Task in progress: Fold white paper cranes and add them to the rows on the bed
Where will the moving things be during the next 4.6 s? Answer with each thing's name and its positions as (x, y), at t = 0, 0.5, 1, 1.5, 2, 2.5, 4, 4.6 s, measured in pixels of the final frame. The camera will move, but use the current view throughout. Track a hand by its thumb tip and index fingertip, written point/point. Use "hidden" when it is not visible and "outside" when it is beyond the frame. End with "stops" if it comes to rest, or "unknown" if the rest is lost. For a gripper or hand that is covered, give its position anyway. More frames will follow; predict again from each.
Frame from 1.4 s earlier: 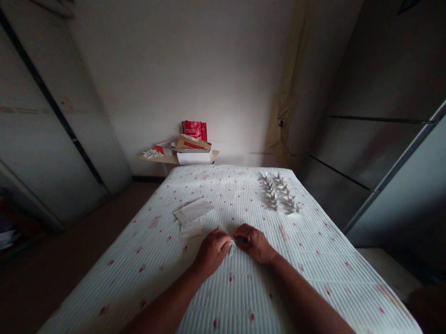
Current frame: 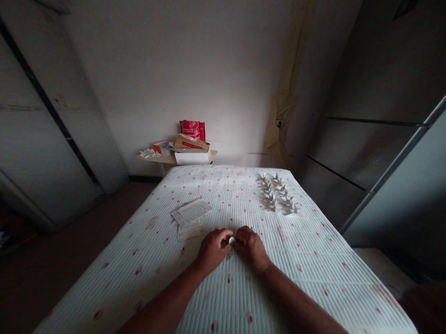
white paper crane: (232, 240) (232, 236) (234, 235) (234, 235) (235, 237) (234, 236) (232, 231) (228, 230)
left hand: (226, 244)/(234, 237) (226, 240)/(232, 236) (226, 239)/(231, 230) (226, 238)/(230, 233) (228, 239)/(231, 242) (228, 240)/(232, 242) (226, 235)/(229, 238) (229, 231)/(228, 235)
right hand: (236, 241)/(233, 243) (237, 240)/(235, 245) (240, 239)/(237, 242) (241, 238)/(238, 238) (244, 239)/(238, 239) (242, 239)/(239, 240) (244, 228)/(241, 219) (232, 230)/(234, 232)

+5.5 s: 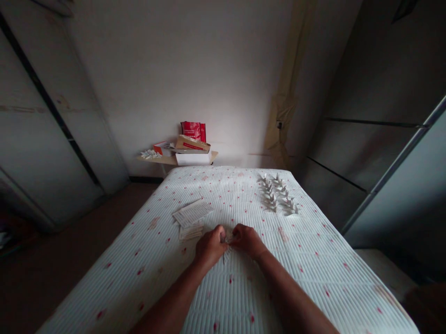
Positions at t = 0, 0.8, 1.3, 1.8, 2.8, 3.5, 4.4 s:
left hand: (224, 245)/(224, 239) (225, 244)/(228, 245) (222, 249)/(228, 249) (224, 241)/(226, 244) stops

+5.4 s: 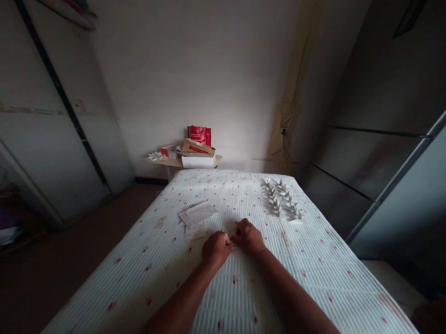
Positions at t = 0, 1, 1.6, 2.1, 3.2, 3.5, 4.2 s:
right hand: (235, 238)/(237, 235) (238, 233)/(241, 236) (236, 244)/(237, 244) (237, 242)/(237, 245) (239, 243)/(237, 244) (238, 243)/(236, 244) (237, 237)/(238, 237)

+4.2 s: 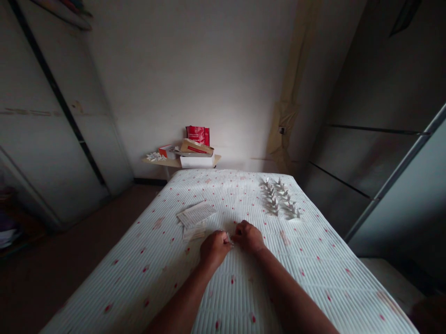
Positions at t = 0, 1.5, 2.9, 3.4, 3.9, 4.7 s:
right hand: (235, 237)/(237, 237) (236, 245)/(233, 244) stops

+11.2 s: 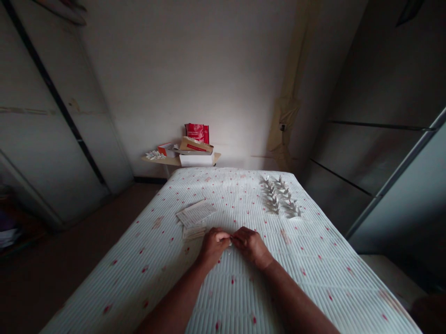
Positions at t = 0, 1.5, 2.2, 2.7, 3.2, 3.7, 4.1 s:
left hand: (228, 239)/(231, 243) (217, 243)/(227, 230) (216, 263)/(215, 256) (212, 255)/(214, 251) (210, 253)/(213, 249) (198, 253)/(204, 247) (186, 247)/(189, 246)
right hand: (232, 239)/(231, 243) (244, 235)/(236, 232) (251, 236)/(236, 230) (246, 238)/(233, 234) (246, 241)/(234, 239) (255, 243)/(243, 238) (250, 246)/(249, 246)

